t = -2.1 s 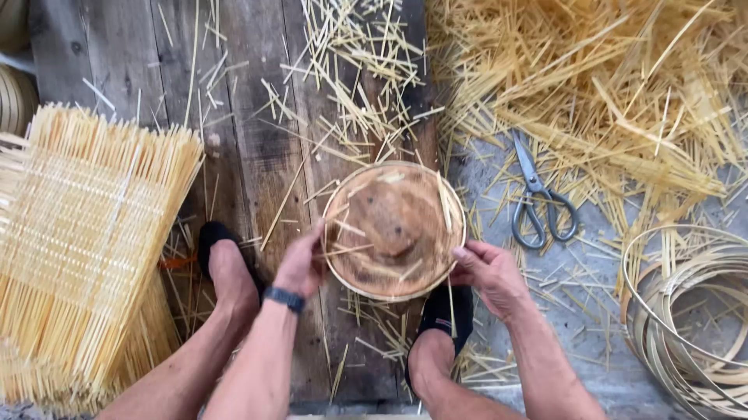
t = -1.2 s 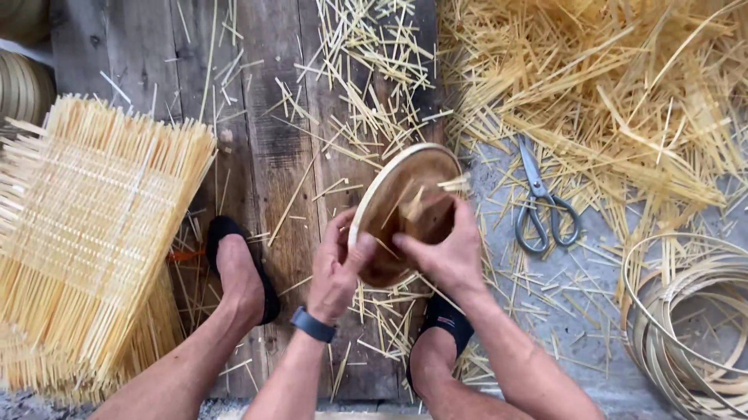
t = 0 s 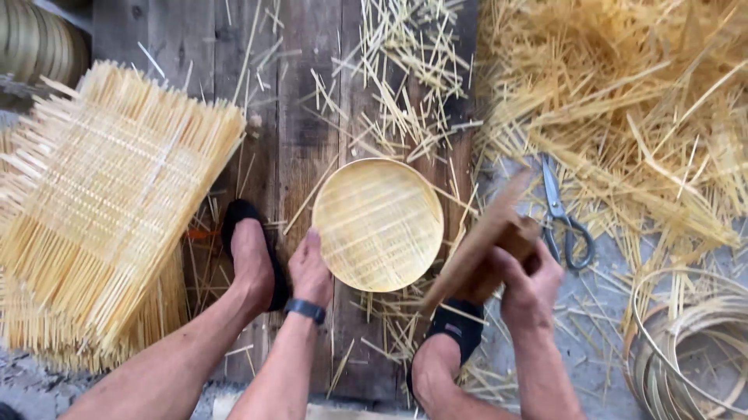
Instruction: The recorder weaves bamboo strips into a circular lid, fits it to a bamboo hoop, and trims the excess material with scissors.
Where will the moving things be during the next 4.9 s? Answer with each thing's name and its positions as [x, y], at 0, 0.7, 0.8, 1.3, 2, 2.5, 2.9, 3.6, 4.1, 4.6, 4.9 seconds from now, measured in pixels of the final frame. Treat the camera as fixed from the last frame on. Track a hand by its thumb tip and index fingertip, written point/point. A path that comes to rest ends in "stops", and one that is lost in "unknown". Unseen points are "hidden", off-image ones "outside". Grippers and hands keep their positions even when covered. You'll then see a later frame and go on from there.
round wooden mold with handle: [485, 247] [504, 260] [490, 262] [396, 223] [399, 214] hidden hidden hidden hidden hidden hidden
round woven bamboo lid: [378, 224] outside stops
woven bamboo mat: [113, 192] [113, 192] [113, 192] [113, 192] [121, 176] [392, 226] [397, 220] [400, 218] [398, 207] stops
thin bamboo hoop: [701, 336] [701, 336] [701, 336] [701, 336] [701, 336] [701, 336] [701, 336] [701, 336] [701, 336] outside outside
left hand: [312, 231]/[324, 226] [433, 166]/[434, 172] [440, 208]/[442, 229] [258, 207]/[228, 175] [92, 186]/[88, 174] [380, 311]/[399, 290] [378, 249]/[341, 213] [382, 251]/[350, 216] [391, 282]/[388, 284] [395, 280]/[397, 281] [451, 311]/[445, 313]
right hand: [491, 249]/[502, 231] [535, 265]/[531, 251] [532, 272]/[509, 250] [450, 249]/[444, 234] [515, 255]/[506, 251] [485, 244]/[480, 243] [488, 247]/[493, 239] [450, 255]/[480, 231] [444, 244]/[473, 221] [665, 328]/[703, 325] outside

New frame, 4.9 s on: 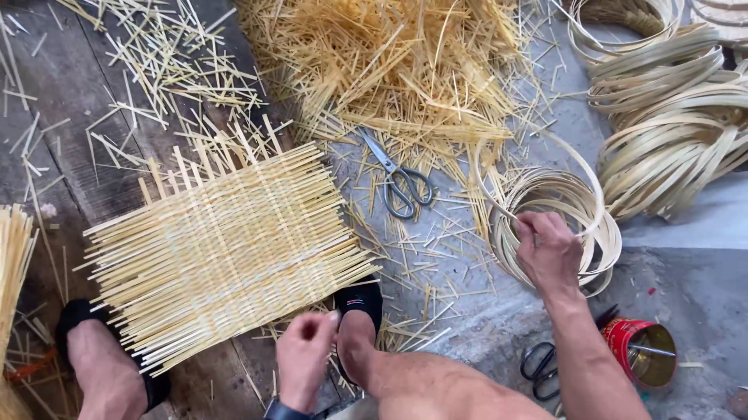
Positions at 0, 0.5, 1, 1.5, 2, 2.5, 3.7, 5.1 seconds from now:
woven bamboo mat: [230, 249] [230, 249] [230, 249] [230, 249] [230, 249] [230, 249] [230, 249] [224, 233]
thin bamboo hoop: [540, 181] [318, 273] [319, 411] [220, 258] [201, 261] [220, 262] [248, 253] [232, 236]
left hand: [333, 318]/[332, 323] [321, 282]/[333, 255] [184, 255]/[227, 317] [90, 258]/[129, 251] [116, 251]/[135, 276] [147, 262]/[152, 263] [198, 272]/[190, 270] [236, 182]/[240, 179]
right hand: [524, 219]/[523, 216] [328, 267]/[314, 227] [225, 329]/[221, 311] [347, 148]/[315, 167] [317, 185]/[294, 202] [308, 210]/[310, 203] [320, 218]/[327, 207] [252, 226]/[235, 203]

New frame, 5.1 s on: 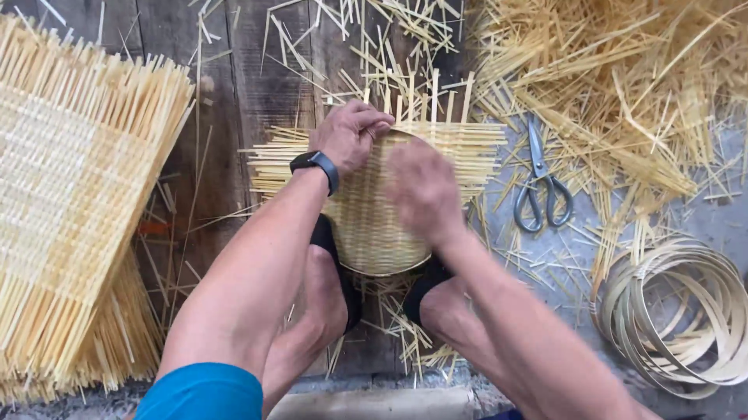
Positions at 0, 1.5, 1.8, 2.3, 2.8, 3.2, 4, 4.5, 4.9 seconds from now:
round wooden mold with handle: hidden hidden hidden [380, 180] [385, 198] [387, 196] [389, 194] [391, 203] [394, 206]
woven bamboo mat: [374, 192] [384, 201] [385, 215] [367, 185] [378, 208] [383, 204] [385, 204] [385, 211] [386, 213]
thin bamboo hoop: [383, 201] [384, 208] [385, 221] [378, 189] [381, 207] [385, 203] [388, 201] [390, 209] [393, 211]
metal scissors: [540, 177] [540, 177] [540, 177] [540, 177] [507, 194] [502, 220] [479, 217] [467, 191] [472, 181]
left hand: [386, 128]/[388, 125] [368, 146]/[339, 163] [368, 165]/[345, 155] [366, 238]/[376, 228] [394, 252]/[423, 181] [414, 232]/[415, 178] [430, 215]/[392, 174] [428, 225]/[400, 177] [423, 239]/[410, 185]
right hand: [388, 187]/[385, 157] [340, 280]/[342, 235] [348, 291]/[341, 246] [562, 235]/[563, 231] [508, 229]/[527, 209] [497, 256]/[501, 252] [479, 229]/[497, 227] [464, 204]/[495, 195] [490, 193]/[498, 182]

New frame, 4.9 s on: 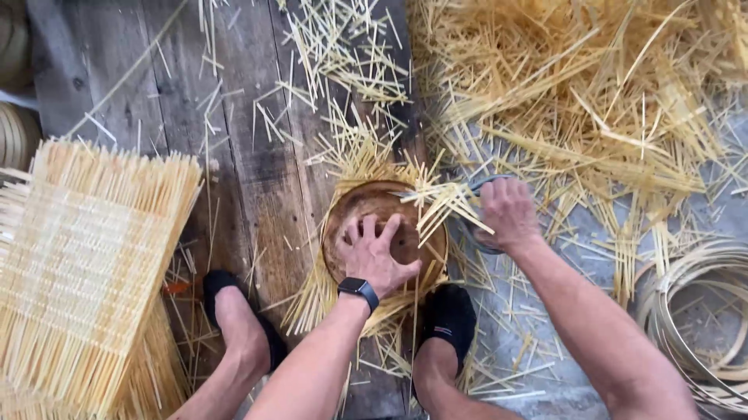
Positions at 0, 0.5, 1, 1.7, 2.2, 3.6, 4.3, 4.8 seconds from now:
round wooden mold with handle: [385, 236] [386, 234] [372, 232] [378, 235] [378, 241] [371, 244] [364, 239] [368, 245]
woven bamboo mat: [380, 243] [380, 239] [361, 235] [371, 232] [374, 238] [370, 244] [363, 239] [367, 245]
thin bamboo hoop: [385, 240] [385, 237] [371, 235] [375, 237] [376, 242] [370, 246] [363, 240] [367, 246]
metal scissors: [465, 201] [446, 190] [436, 187] [441, 192] [435, 193] [427, 193] [429, 194] [422, 199]
left hand: [417, 262]/[397, 214] [406, 279]/[407, 224] [408, 250]/[384, 203] [403, 265]/[355, 205] [389, 267]/[381, 207] [392, 283]/[386, 231] [394, 260]/[351, 204] [384, 278]/[382, 213]
right hand: [487, 210]/[492, 198] [469, 195]/[476, 179] [463, 185]/[469, 180] [455, 211]/[484, 180] [450, 203]/[469, 189] [458, 196]/[467, 191] [456, 207]/[470, 182] [451, 208]/[464, 190]

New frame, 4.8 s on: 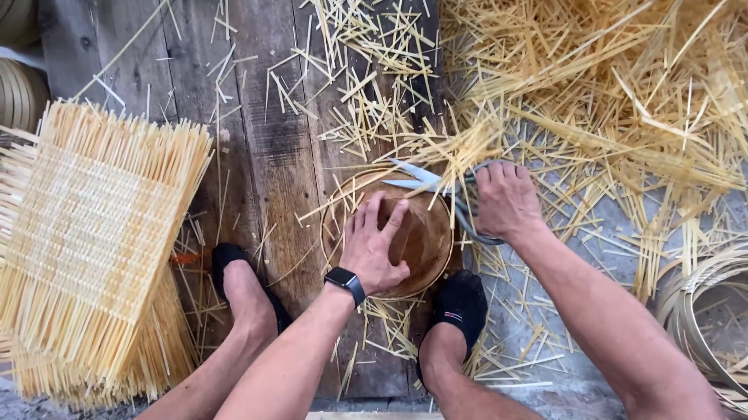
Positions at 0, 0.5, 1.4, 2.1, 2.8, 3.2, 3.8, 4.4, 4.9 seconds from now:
round wooden mold with handle: [388, 231] [390, 242] [406, 240] [411, 239] [408, 210] [414, 202] [423, 223] [475, 251] [503, 255]
woven bamboo mat: [387, 231] [390, 242] [406, 240] [412, 240] [409, 211] [398, 191] [410, 210] [327, 226] outside
thin bamboo hoop: [387, 232] [390, 242] [405, 240] [412, 240] [409, 211] [405, 198] [412, 213] [327, 226] outside
metal scissors: [450, 187] [542, 175] [558, 181] stops
left hand: [402, 266]/[405, 199] [361, 197]/[342, 181] [410, 170]/[399, 169] [351, 224]/[352, 226] [389, 259]/[392, 252] [377, 266]/[362, 228] [390, 250]/[378, 210] [260, 247]/[277, 238] [293, 99]/[295, 95]
right hand: [476, 198]/[491, 180] [522, 206]/[573, 194] [453, 211]/[462, 207] [477, 242]/[475, 235] [458, 246]/[455, 235] [450, 228]/[461, 196] [428, 240]/[431, 213] [527, 252]/[494, 234] [552, 263]/[522, 247]

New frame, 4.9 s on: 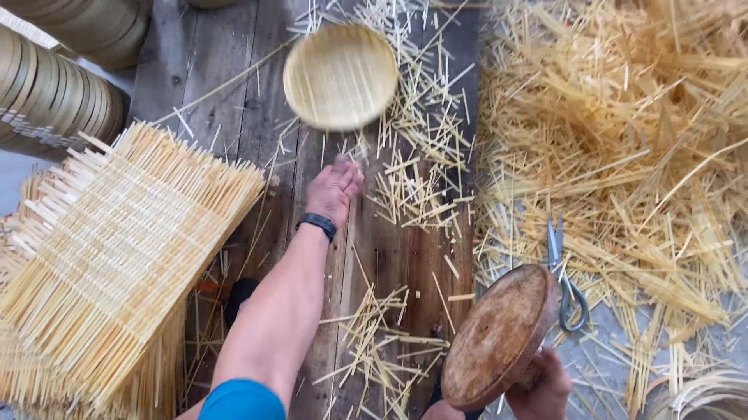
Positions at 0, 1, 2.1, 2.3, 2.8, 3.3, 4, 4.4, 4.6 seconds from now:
round wooden mold with handle: [500, 336] [393, 283] hidden hidden hidden hidden hidden hidden hidden
woven bamboo mat: [123, 239] [127, 224] [390, 276] [387, 275] [389, 274] [397, 262] stops
thin bamboo hoop: hidden hidden hidden hidden hidden hidden outside outside [608, 260]
left hand: [344, 161]/[343, 158] [189, 274]/[148, 249] [368, 304]/[336, 269] [368, 304]/[337, 271] [374, 305]/[347, 263] [387, 337]/[411, 287] [402, 348]/[427, 288] [414, 334]/[423, 280] [408, 238]/[424, 243]
right hand: [545, 351]/[518, 331] [507, 315]/[502, 310] [490, 314]/[489, 306] [493, 312]/[504, 302] [442, 313]/[461, 291] [558, 328]/[578, 318] outside outside [619, 388]/[608, 378]

